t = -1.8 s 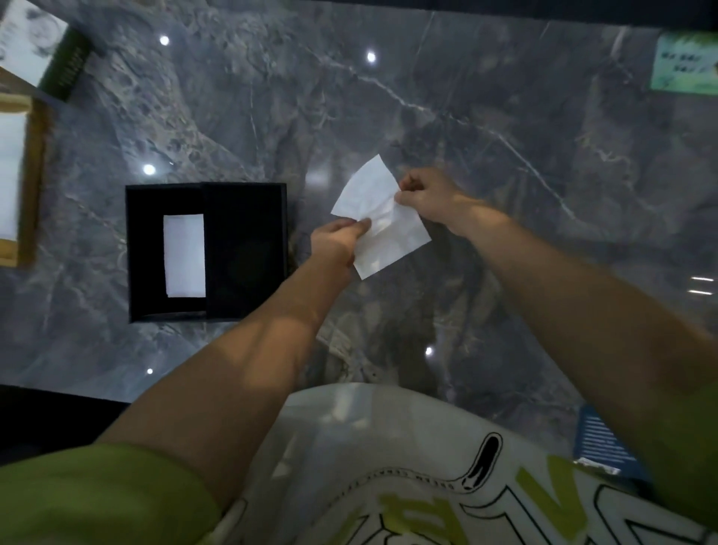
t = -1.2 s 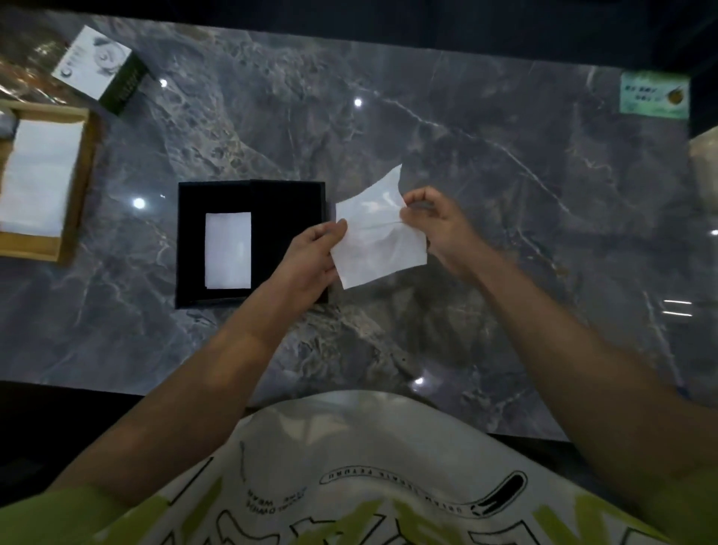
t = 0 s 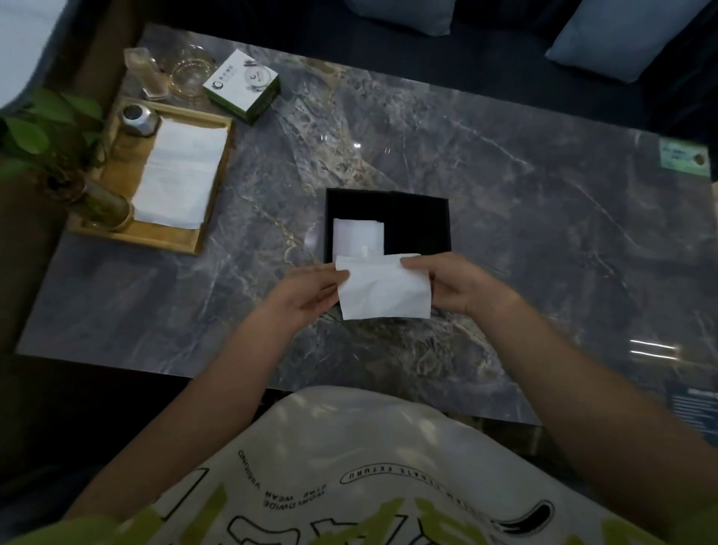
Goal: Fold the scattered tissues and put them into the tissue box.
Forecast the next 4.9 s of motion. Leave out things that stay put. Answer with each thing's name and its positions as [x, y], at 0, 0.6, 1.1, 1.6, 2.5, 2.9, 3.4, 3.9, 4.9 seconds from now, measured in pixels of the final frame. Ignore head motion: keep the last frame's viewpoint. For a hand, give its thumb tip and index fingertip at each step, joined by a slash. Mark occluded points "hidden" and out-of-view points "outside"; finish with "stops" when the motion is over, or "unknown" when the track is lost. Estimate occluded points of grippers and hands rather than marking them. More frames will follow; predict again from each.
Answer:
single white tissue: [384, 288] [373, 240] [374, 235] [376, 251] [366, 267] [364, 264] [358, 254] stops
left hand: [348, 277]/[350, 270] [332, 246]/[336, 236] [324, 232]/[344, 228] [324, 217]/[337, 214] [338, 263]/[349, 259] [335, 267]/[341, 256] [345, 264]/[346, 270] [349, 266]/[346, 266] [356, 283]/[352, 274]
right hand: [400, 266]/[394, 267] [405, 242]/[393, 222] [413, 217]/[408, 217] [409, 210]/[406, 212] [379, 254]/[382, 242] [383, 252]/[381, 239] [378, 247]/[371, 223] [368, 250]/[370, 208] [376, 273]/[368, 263]

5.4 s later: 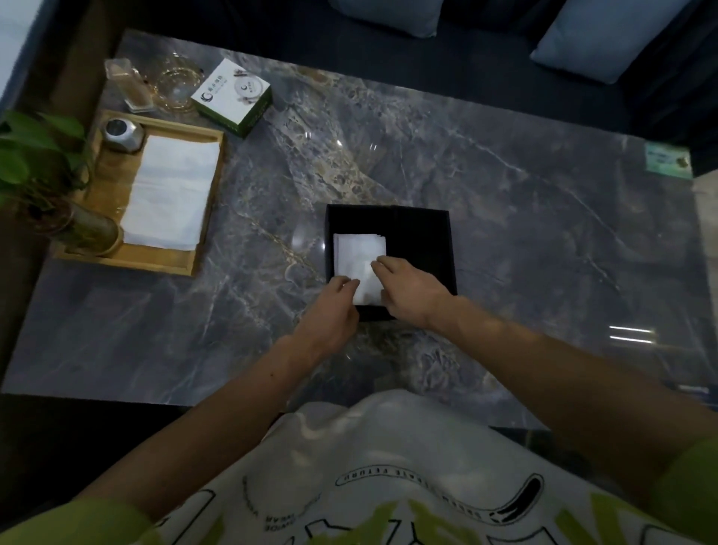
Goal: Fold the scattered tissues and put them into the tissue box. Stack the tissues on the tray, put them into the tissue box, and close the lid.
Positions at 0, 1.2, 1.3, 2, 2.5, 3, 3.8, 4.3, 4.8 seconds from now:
single white tissue: [360, 264] [364, 294] stops
stack of white tissues: [171, 192] [171, 192] [171, 192] [171, 192] [171, 192] [184, 189] [205, 216] [271, 233] [370, 255]
left hand: [347, 307]/[353, 283] [275, 324]/[240, 293] [258, 311]/[223, 280] [165, 211]/[141, 187] [167, 189]/[136, 170] [160, 180]/[136, 178] [175, 204]/[179, 200] [246, 240]/[250, 220] [328, 272]/[336, 249]
right hand: [388, 291]/[380, 266] [308, 294]/[296, 240] [295, 285]/[284, 231] [185, 210]/[193, 168] [179, 181]/[212, 173] [195, 186]/[210, 189] [222, 201]/[227, 198] [310, 235]/[305, 218] [406, 264]/[401, 240]

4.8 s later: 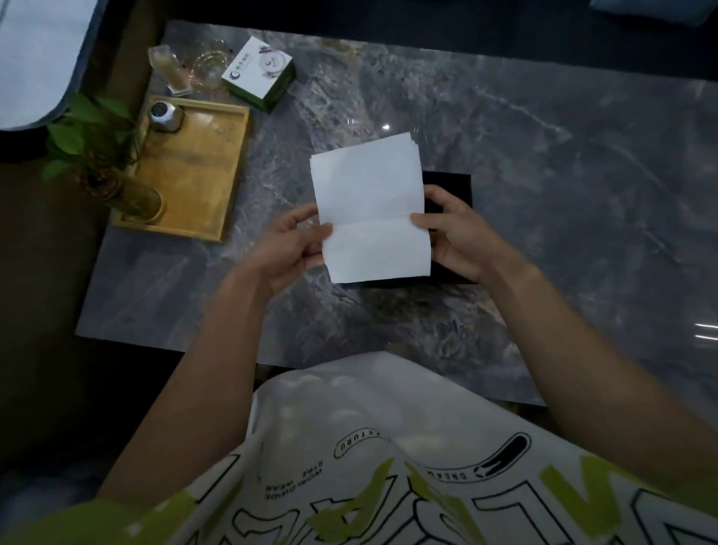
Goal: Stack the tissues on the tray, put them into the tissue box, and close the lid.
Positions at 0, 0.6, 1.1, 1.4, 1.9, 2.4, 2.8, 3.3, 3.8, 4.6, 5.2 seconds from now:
stack of white tissues: [371, 211] [375, 220] [345, 197] [344, 209] [346, 201] [370, 225] [378, 240] [375, 222] [374, 222] [376, 222] [376, 229]
left hand: [331, 229]/[339, 207] [320, 206]/[337, 197] [311, 186]/[299, 178] [316, 191]/[313, 158] [329, 196]/[335, 192] [349, 214]/[354, 212] [353, 234]/[345, 222] [357, 231]/[359, 218] [365, 251]/[362, 253] [367, 265]/[371, 228] [364, 270]/[368, 232]
right hand: [408, 221]/[403, 196] [417, 205]/[418, 198] [401, 166]/[389, 157] [373, 205]/[380, 175] [369, 194]/[373, 170] [374, 227]/[377, 208] [390, 241]/[395, 230] [390, 224]/[399, 205] [393, 242]/[391, 241] [392, 250]/[382, 223] [392, 262]/[382, 227]

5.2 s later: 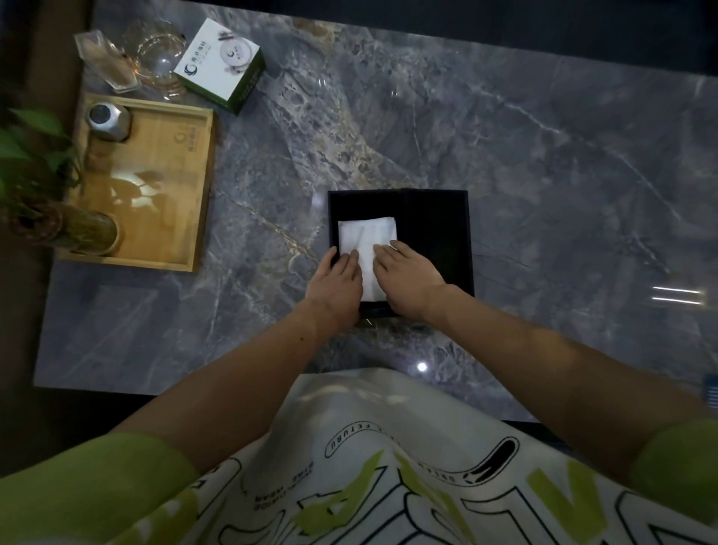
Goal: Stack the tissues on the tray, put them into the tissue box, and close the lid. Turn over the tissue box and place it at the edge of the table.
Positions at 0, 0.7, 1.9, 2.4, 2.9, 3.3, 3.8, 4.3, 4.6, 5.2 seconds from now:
black tissue box: [401, 247] [400, 251] [368, 255] [367, 249] [367, 252] [368, 251] [369, 252] [346, 243] [338, 232] [302, 250]
left hand: [357, 301]/[359, 257] [352, 288]/[339, 246] [317, 257]/[342, 255] [307, 255]/[340, 256] [292, 251]/[322, 258] [299, 257]/[327, 263] [320, 244]/[343, 256] [280, 231]/[318, 246] [262, 231]/[301, 247] [234, 258]/[268, 251]
right hand: [386, 290]/[374, 251] [460, 267]/[474, 249] [397, 274]/[422, 244] [333, 281]/[389, 235] [360, 289]/[389, 235] [374, 292]/[398, 236] [393, 251]/[392, 256] [393, 231]/[377, 239] [384, 222]/[367, 234] [341, 230]/[322, 240]

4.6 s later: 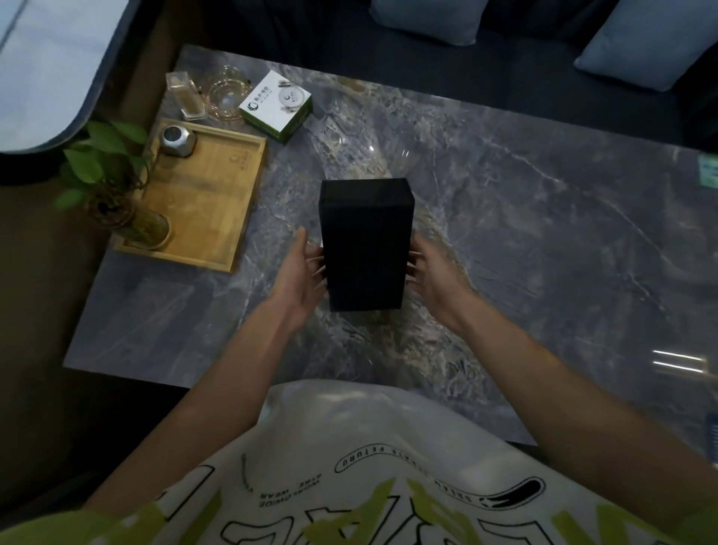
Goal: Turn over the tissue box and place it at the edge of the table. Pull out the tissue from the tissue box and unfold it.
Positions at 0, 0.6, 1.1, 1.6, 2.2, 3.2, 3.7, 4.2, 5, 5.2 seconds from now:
black tissue box: [366, 244] [334, 255] [292, 288] [219, 308] [153, 326] [139, 315] [123, 313] stops
left hand: [308, 230]/[337, 249] [282, 250]/[310, 248] [241, 292]/[253, 268] [178, 352]/[158, 315] [119, 367]/[92, 349] [82, 332]/[81, 297] [73, 340]/[59, 316] [74, 351]/[56, 337] stops
right hand: [411, 232]/[394, 244] [378, 232]/[360, 239] [311, 260]/[314, 261] [243, 310]/[239, 283] [173, 318]/[156, 300] [154, 322]/[148, 316] [150, 315]/[150, 319] [99, 320]/[113, 305] [110, 311]/[120, 310] [111, 306]/[123, 306]

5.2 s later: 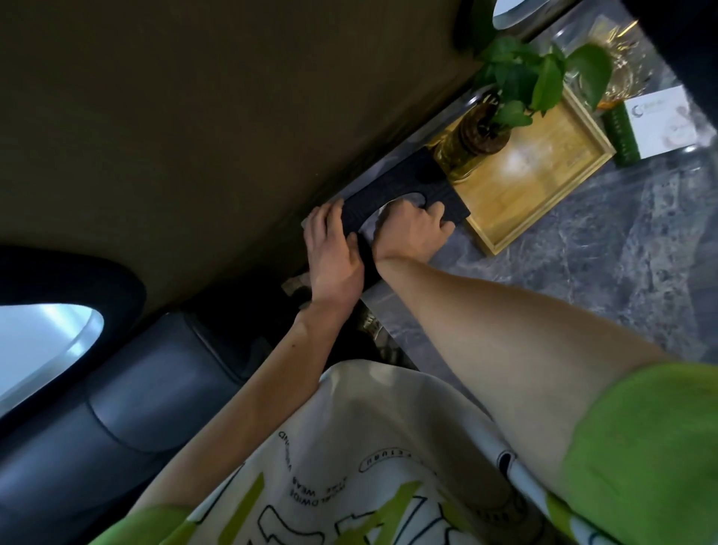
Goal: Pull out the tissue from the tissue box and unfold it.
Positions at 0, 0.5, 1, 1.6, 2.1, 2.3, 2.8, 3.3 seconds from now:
single white tissue: [379, 214] [388, 220] [419, 215] [453, 215] [486, 221] [491, 227] [527, 215] [529, 175]
left hand: [347, 234]/[339, 203] [349, 236]/[338, 201] [406, 235]/[394, 208] [437, 224]/[434, 222] [445, 199]/[440, 198] [470, 200]/[465, 198] [493, 211]/[484, 212] [505, 206]/[484, 187]
right hand: [394, 214]/[394, 217] [399, 216]/[404, 216] [437, 216]/[439, 215] [455, 217]/[452, 215] [528, 201]/[496, 204] [533, 209]/[500, 222] [570, 221]/[571, 203] [583, 164]/[580, 145]

